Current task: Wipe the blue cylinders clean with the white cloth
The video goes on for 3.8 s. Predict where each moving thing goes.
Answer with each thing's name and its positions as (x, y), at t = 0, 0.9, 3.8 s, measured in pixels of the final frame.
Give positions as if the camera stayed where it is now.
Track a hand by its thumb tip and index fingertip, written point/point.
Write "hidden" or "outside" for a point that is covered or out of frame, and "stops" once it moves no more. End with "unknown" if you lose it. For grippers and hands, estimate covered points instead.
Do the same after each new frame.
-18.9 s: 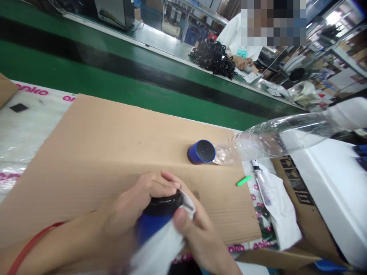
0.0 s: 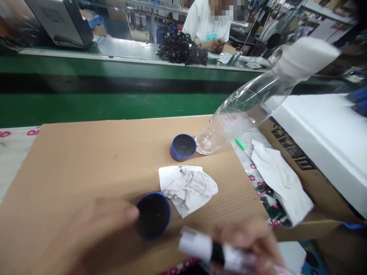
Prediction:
blue cylinder with black top: hidden (106, 95) (69, 108)
blue cylinder with black top: (183, 147) (183, 147) (151, 196)
white marker pen: (221, 253) (257, 181) (223, 130)
clear plastic bottle with white cap: (257, 102) (257, 102) (323, 241)
right hand: (252, 245)/(224, 240) (248, 170)/(239, 166) (362, 244)/(267, 187)

